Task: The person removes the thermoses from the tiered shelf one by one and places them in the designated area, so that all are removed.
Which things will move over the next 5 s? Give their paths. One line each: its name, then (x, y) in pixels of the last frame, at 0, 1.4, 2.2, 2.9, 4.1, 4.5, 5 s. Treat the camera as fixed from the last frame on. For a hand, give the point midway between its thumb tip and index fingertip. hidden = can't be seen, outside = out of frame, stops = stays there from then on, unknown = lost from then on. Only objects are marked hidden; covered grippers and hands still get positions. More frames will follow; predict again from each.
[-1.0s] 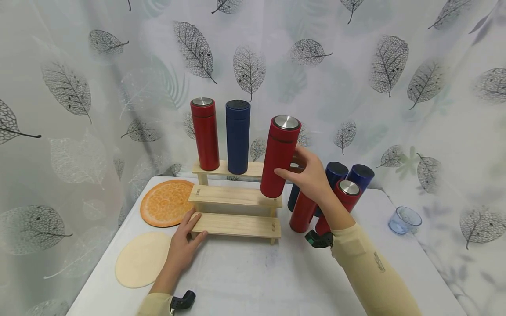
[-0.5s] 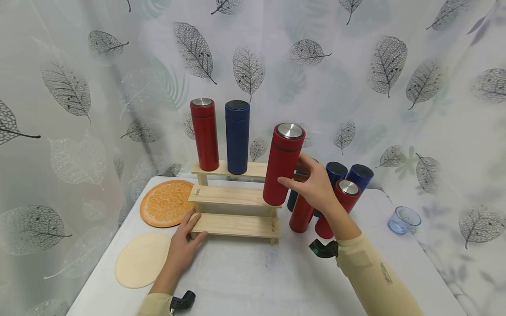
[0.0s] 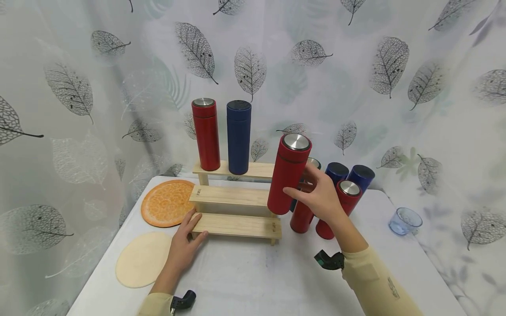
red thermos with silver lid: (288, 175) (304, 194) (321, 202) (344, 202) (379, 206) (385, 206) (380, 207)
right hand: (291, 176) (306, 196) (325, 203) (345, 206) (379, 207) (385, 207) (381, 207)

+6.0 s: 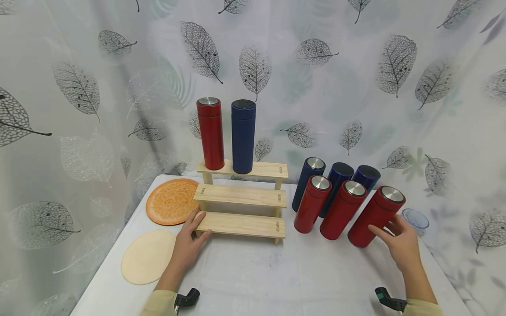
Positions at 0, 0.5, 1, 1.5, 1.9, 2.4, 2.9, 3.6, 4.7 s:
right hand: (379, 214) (379, 214) (379, 213) (379, 213) (379, 214) (382, 216) (388, 225) (383, 219) (348, 192)

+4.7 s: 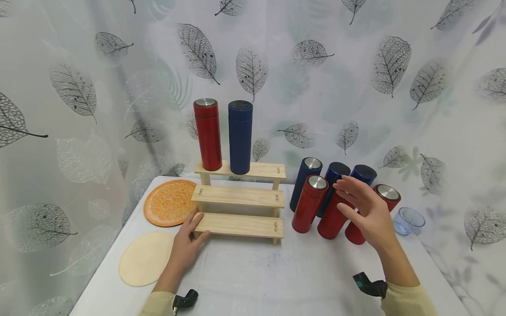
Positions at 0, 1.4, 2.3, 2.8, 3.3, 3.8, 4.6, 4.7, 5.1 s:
right hand: (344, 192) (299, 164) (282, 151) (269, 144) (259, 138) (251, 135) (243, 135) stops

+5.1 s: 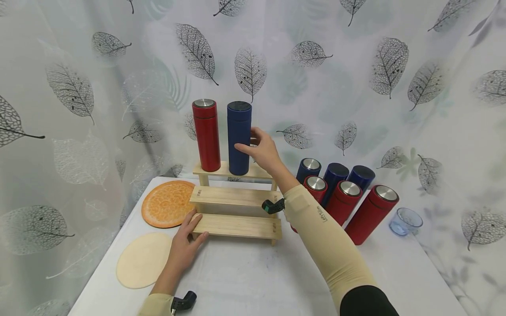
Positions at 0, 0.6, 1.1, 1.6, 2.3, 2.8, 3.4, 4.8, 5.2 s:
blue thermos with dark lid: (240, 138) (241, 138) (242, 140) (247, 141) (254, 148) (262, 153) (274, 163) (296, 185) (302, 191)
right hand: (242, 136) (243, 137) (245, 138) (249, 139) (256, 146) (264, 153) (276, 162) (300, 185) (307, 190)

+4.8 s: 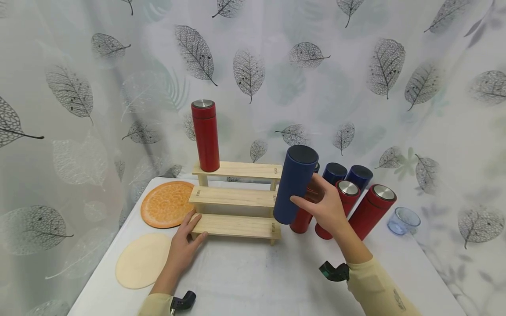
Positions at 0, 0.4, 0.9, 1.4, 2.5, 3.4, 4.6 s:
blue thermos with dark lid: (294, 184) (300, 190) (306, 199) (314, 209) (325, 224) (327, 230) (325, 231)
right hand: (298, 185) (305, 189) (311, 199) (319, 208) (328, 221) (329, 229) (329, 229)

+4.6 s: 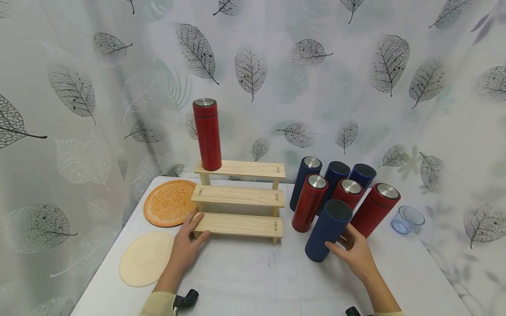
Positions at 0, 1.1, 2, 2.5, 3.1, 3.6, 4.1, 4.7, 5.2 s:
right hand: (331, 228) (338, 215) (331, 186) (306, 176) (276, 170) (260, 163) (248, 153) (238, 144) (232, 137)

